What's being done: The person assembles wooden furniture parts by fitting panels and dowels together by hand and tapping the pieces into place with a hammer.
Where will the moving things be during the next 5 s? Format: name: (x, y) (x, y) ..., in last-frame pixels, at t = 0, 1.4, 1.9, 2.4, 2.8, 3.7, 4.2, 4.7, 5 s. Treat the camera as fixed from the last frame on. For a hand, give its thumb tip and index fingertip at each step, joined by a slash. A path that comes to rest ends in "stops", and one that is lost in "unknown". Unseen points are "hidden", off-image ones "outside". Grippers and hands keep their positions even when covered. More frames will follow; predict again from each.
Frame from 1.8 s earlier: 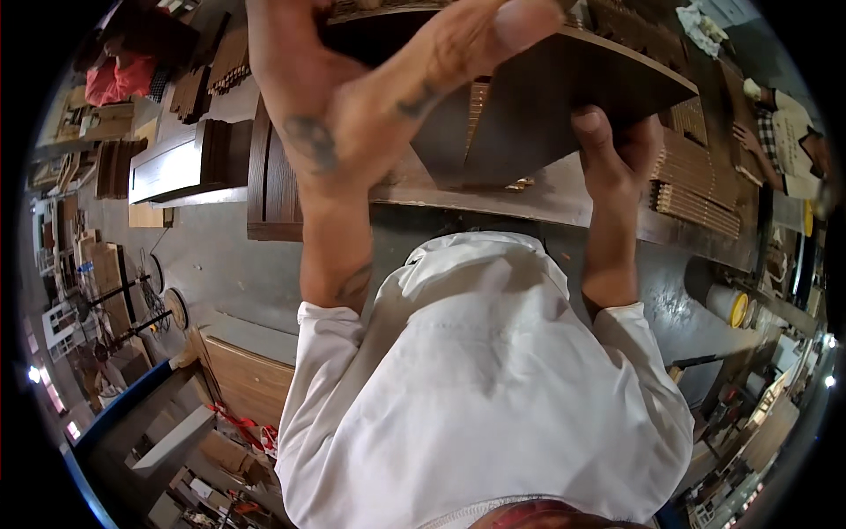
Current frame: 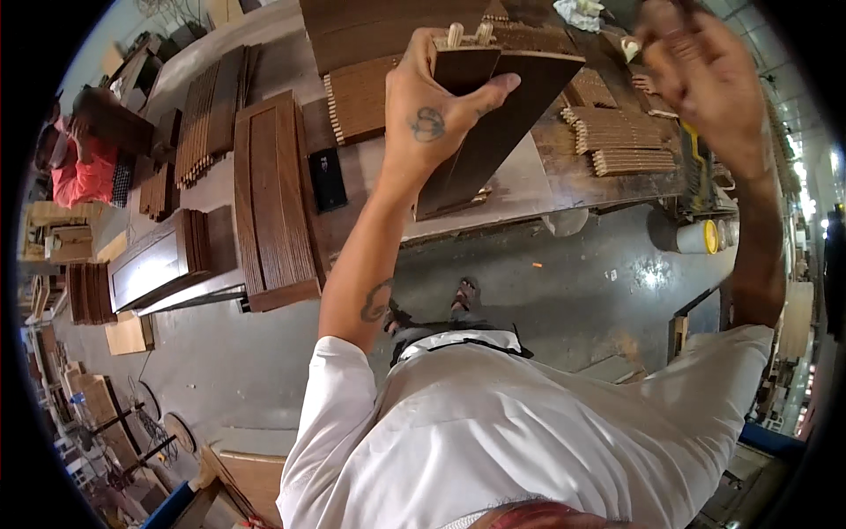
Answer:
dark brown wooden door panel: (509, 116) (495, 169) (521, 161) (490, 156) (493, 143) (522, 127) (517, 126) (517, 129) (527, 135)
long wooden stile with dowels: (453, 132) (452, 185) (472, 176) (466, 152) (472, 135) (471, 149) stops
long wooden stile with dowels: hidden hidden hidden hidden (438, 124) (591, 137) (586, 134) (589, 132) (582, 148)
hammer with yellow and black handle: (690, 139) hidden (689, 201) (544, 157) (553, 173) stops
left hand: (514, 81)/(473, 53) (529, 99)/(507, 61) (535, 105)/(494, 64) (448, 139)/(387, 82) (464, 116)/(400, 72) (490, 95)/(450, 61) (481, 94)/(436, 58) (483, 100)/(435, 65) (493, 92)/(446, 56)

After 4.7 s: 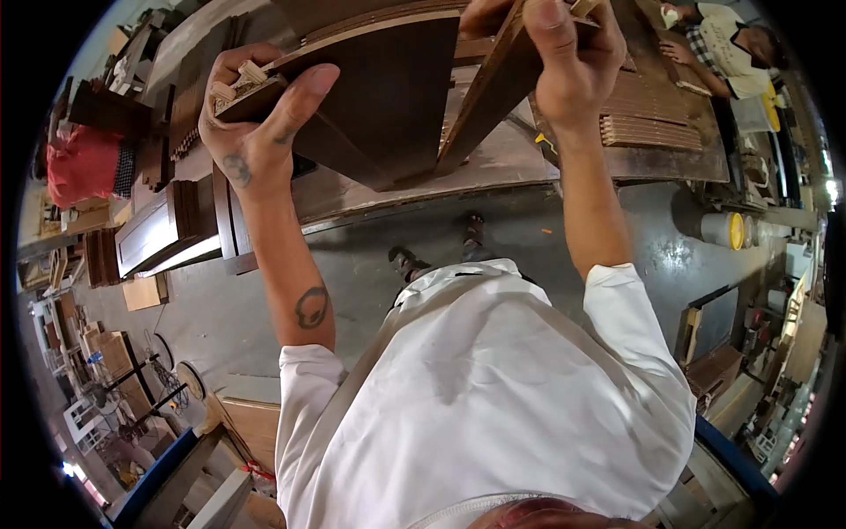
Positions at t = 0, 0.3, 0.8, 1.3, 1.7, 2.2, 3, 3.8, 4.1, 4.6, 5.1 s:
dark brown wooden door panel: (394, 95) (393, 102) (409, 136) (401, 158) (412, 117) (420, 106) (434, 101) (388, 102) (412, 99) (415, 116) (427, 114)
long wooden stile with dowels: (324, 143) (333, 136) (364, 161) (364, 186) (358, 185) (323, 161) (302, 150) (268, 120) (280, 124) (296, 156) (293, 151)
long wooden stile with dowels: (492, 86) (478, 110) (497, 114) (483, 113) (476, 101) (466, 107) (494, 108) (444, 105) (470, 116) (467, 117) (474, 120)
hammer with yellow and black handle: (539, 136) (539, 136) (539, 136) (539, 136) (539, 136) (548, 144) (560, 143) (483, 211) (648, 146) (708, 24) (600, 53)
left hand: (334, 73)/(279, 51) (354, 58)/(295, 34) (312, 15)/outside (337, 10)/outside (336, 16)/(230, 3) (507, 58)/(380, 18) (538, 89)/(379, 22) (503, 87)/(363, 25) (524, 101)/(382, 32) (526, 109)/(376, 40) (521, 105)/(389, 43)
right hand: (589, 8)/(560, 3) (525, 35)/(532, 13) outside outside (458, 33)/outside (441, 125)/(438, 73) (560, 122)/(547, 132) (509, 189)/(489, 211) (659, 126)/(622, 116) (704, 31)/(688, 5) (658, 123)/(630, 83)

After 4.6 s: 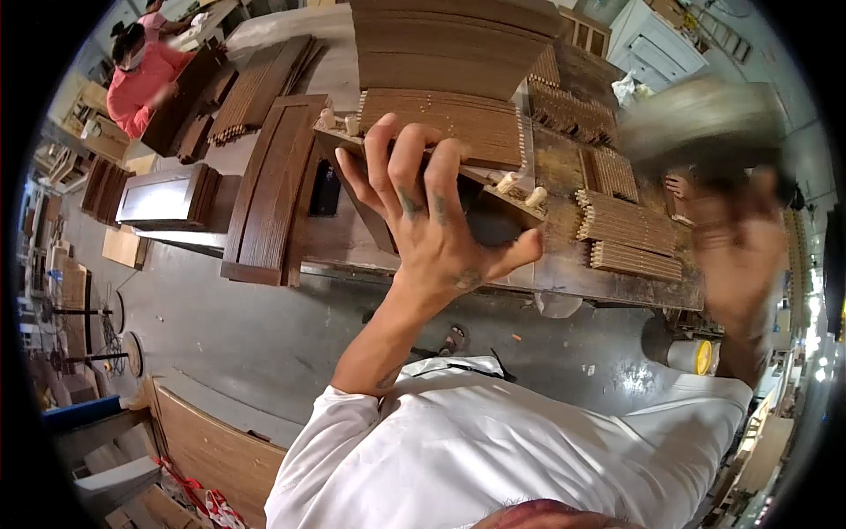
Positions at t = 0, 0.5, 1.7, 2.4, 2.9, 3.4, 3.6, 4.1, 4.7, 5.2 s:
dark brown wooden door panel: (465, 212) (474, 213) (487, 245) (323, 204) (356, 201) (421, 184) (435, 185) (440, 185) (385, 201) (414, 184)
long wooden stile with dowels: (364, 205) (361, 199) (433, 195) (316, 202) (349, 201) (363, 194) (374, 195) (375, 202) (355, 214) (361, 195)
long wooden stile with dowels: (502, 225) (506, 229) (502, 255) hidden hidden (479, 211) (492, 201) (497, 202) (415, 198) (467, 193)
short wooden cross rail: hidden hidden hidden hidden hidden hidden hidden hidden (457, 177) (558, 99)
hammer with yellow and black handle: (707, 172) (610, 190) (561, 165) (532, 273) (516, 274) stops
left hand: (544, 230)/(462, 143) (541, 226)/(471, 151) (521, 203)/(459, 118) (179, 100)/(180, 103) (240, 103)/(221, 94) (386, 156)/(369, 124) (411, 165)/(400, 134) (398, 171)/(388, 131) (314, 177)/(290, 135) (374, 171)/(332, 134)
right hand: (690, 193)/(687, 169) (638, 257)/(626, 223) (631, 220)/(632, 243) (519, 246)/(526, 243) (458, 241)/(482, 199) (460, 191)/(461, 164) (473, 175)/(485, 138) (512, 154)/(517, 143) (469, 199)/(475, 185) (603, 81)/(607, 76)

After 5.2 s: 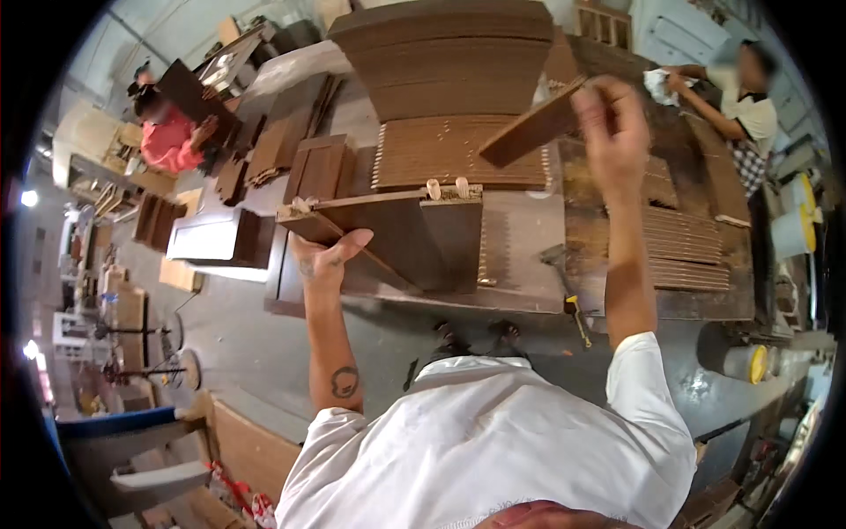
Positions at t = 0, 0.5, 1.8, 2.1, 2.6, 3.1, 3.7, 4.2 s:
dark brown wooden door panel: (403, 238) (413, 256) (391, 234) (394, 231) (413, 215) (361, 250) (386, 258) (466, 235)
long wooden stile with dowels: (354, 254) (355, 263) (382, 230) (389, 228) (402, 206) (332, 234) (397, 223) (407, 244)
long wooden stile with dowels: (456, 241) (457, 265) (397, 243) (396, 236) (417, 238) (369, 271) (403, 275) (505, 249)
short wooden cross rail: (535, 126) (408, 97) (388, 185) (394, 175) (413, 148) (381, 162) (392, 164) (480, 146)
left hand: (362, 232)/(323, 201) (383, 251)/(368, 230) (398, 256)/(382, 223) (399, 253)/(386, 218) (411, 240)/(389, 191) (317, 260)/(355, 178) (336, 163)/(396, 155) (436, 227)/(426, 206)
right hand: (579, 93)/(589, 83) (372, 133)/(408, 100) (396, 238)/(387, 171) (400, 222)/(388, 162) (423, 198)/(407, 138) (394, 216)/(386, 157) (382, 208)/(398, 142) outside

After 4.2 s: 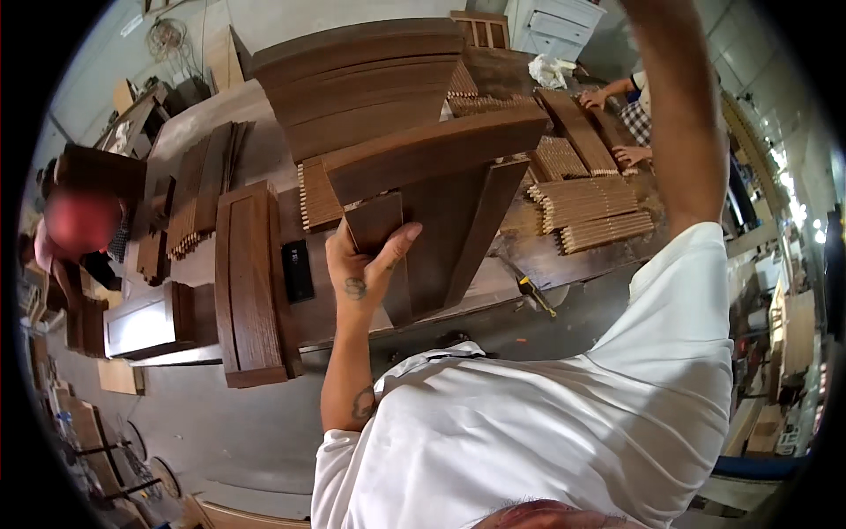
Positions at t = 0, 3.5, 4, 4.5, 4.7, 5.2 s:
dark brown wooden door panel: (443, 231) (397, 261) (422, 259) (461, 247) (505, 281) (489, 241)
long wooden stile with dowels: (387, 258) (348, 282) (369, 295) (403, 276) (442, 304) (415, 287)
long wooden stile with dowels: (482, 231) (451, 254) (464, 251) (508, 241) (514, 239) (529, 234)
short wooden cross rail: (436, 148) (393, 207) (442, 210) (508, 184) (568, 239) (536, 152)
hammer with yellow and black handle: (522, 280) (520, 100) outside (683, 84) (620, 158) (543, 218)
left hand: (413, 232)/(395, 216) (374, 268)/(356, 254) (403, 276)/(383, 269) (414, 302)/(412, 279) (425, 327)/(428, 292) (429, 331)/(418, 306)

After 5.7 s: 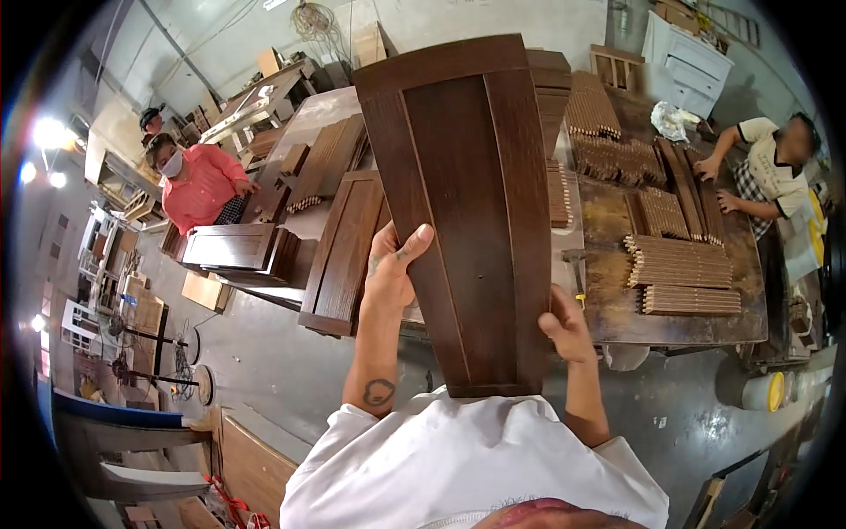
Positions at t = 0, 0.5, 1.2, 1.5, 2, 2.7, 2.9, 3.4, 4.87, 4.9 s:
dark brown wooden door panel: (465, 225) (455, 220) (353, 242) (353, 243) (359, 251) (361, 250) (359, 247) (361, 252) stops
long wooden stile with dowels: (412, 231) (408, 232) (334, 243) (336, 245) (342, 250) (342, 251) (341, 247) (341, 253) (349, 257) (348, 257)
long wooden stile with dowels: (526, 218) (503, 220) (374, 240) (371, 243) (379, 252) (382, 251) (379, 247) (383, 253) stops
short wooden cross rail: (443, 62) (455, 65) (353, 168) (342, 176) (353, 175) (358, 173) (367, 171) (371, 173) (363, 170) (362, 170)
left hand: (424, 230)/(430, 215) (398, 225)/(398, 220) (309, 267)/(313, 282) (307, 308)/(319, 302) (308, 310)/(329, 308) (306, 286)/(327, 287) (313, 226)/(327, 229) (340, 191)/(353, 206) (314, 345)/(331, 334) (314, 345)/(331, 334)
right hand: (545, 318)/(534, 283) (498, 285)/(497, 270) (375, 253)/(401, 237) (360, 290)/(394, 273) (377, 288)/(401, 281) (374, 283)/(395, 268) (387, 226)/(409, 220) (396, 181)/(408, 196) (361, 180)/(381, 191) (360, 180)/(381, 190)

